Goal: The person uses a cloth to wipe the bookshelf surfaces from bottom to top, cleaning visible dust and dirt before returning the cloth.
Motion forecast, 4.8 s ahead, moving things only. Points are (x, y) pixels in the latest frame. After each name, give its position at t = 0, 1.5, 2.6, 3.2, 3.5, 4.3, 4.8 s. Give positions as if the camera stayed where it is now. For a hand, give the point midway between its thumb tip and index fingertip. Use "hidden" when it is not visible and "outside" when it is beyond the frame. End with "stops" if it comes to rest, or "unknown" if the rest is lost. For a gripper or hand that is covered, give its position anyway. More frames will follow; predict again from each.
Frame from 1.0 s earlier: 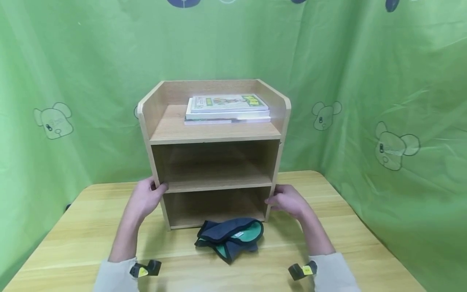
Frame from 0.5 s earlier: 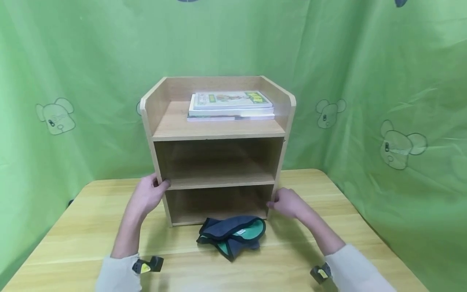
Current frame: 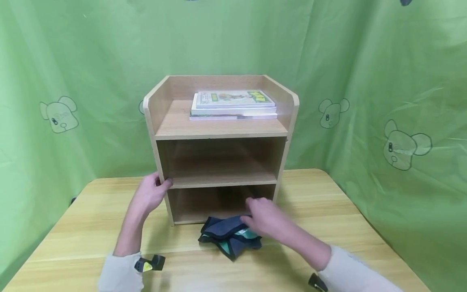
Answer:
dark gray and green cloth: (229, 235) (228, 217) (295, 75) (284, 99) (286, 94) (271, 92) (263, 82)
right hand: (256, 214) (249, 211) (324, 86) (299, 108) (297, 100) (289, 84) (284, 79)

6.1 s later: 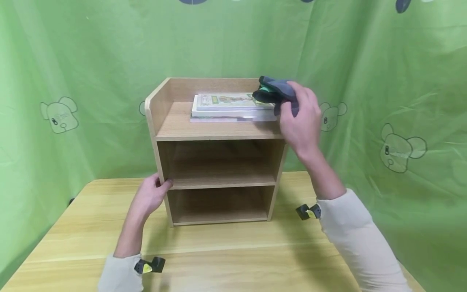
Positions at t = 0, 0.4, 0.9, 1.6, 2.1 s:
dark gray and green cloth: (276, 93) (287, 101) (299, 110) (277, 88) (271, 89)
right hand: (297, 92) (306, 113) (304, 126) (297, 87) (286, 88)

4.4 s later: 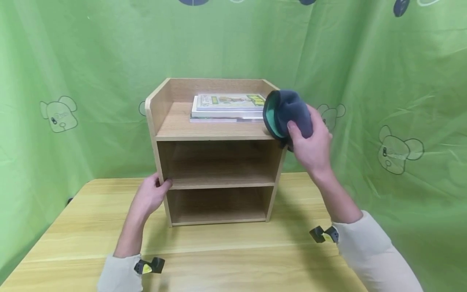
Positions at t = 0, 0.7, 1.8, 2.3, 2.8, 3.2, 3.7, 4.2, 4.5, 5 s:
dark gray and green cloth: (287, 115) (292, 110) (287, 138) (283, 156) (275, 179) (275, 185) (274, 192) (267, 218) (263, 222) (260, 223)
right hand: (304, 114) (311, 109) (304, 139) (299, 154) (294, 179) (293, 185) (293, 193) (286, 216) (283, 224) (279, 224)

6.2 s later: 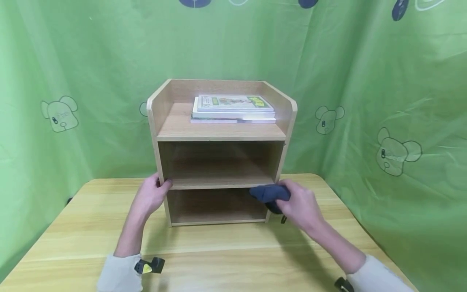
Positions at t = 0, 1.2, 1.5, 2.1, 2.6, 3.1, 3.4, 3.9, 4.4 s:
dark gray and green cloth: (271, 196) (289, 110) (288, 126) (287, 150) (275, 183) (275, 188) (274, 192) (262, 219) (268, 220)
right hand: (288, 193) (310, 105) (306, 124) (301, 149) (291, 181) (290, 187) (289, 193) (283, 219) (287, 216)

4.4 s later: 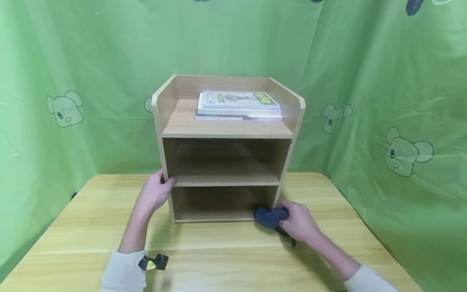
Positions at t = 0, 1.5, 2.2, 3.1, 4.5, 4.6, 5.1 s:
dark gray and green cloth: (272, 219) (290, 200) (290, 200) (293, 195) (288, 220) stops
right hand: (291, 215) (296, 193) (300, 191) (297, 187) (291, 213) stops

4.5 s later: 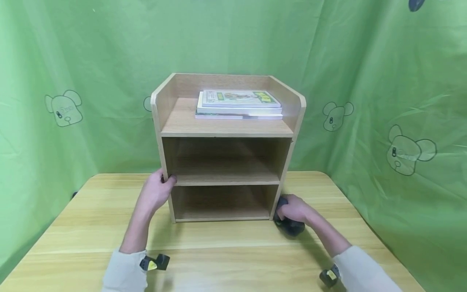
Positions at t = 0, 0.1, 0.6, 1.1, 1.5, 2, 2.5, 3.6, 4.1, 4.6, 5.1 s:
dark gray and green cloth: (289, 219) (289, 220) (289, 220) (289, 222) (291, 214) (304, 169) (318, 118) (299, 169) (289, 199) (286, 210) (289, 216)
right hand: (292, 212) (293, 213) (294, 213) (293, 214) (295, 203) (309, 161) (321, 109) (303, 158) (293, 189) (287, 202) (292, 210)

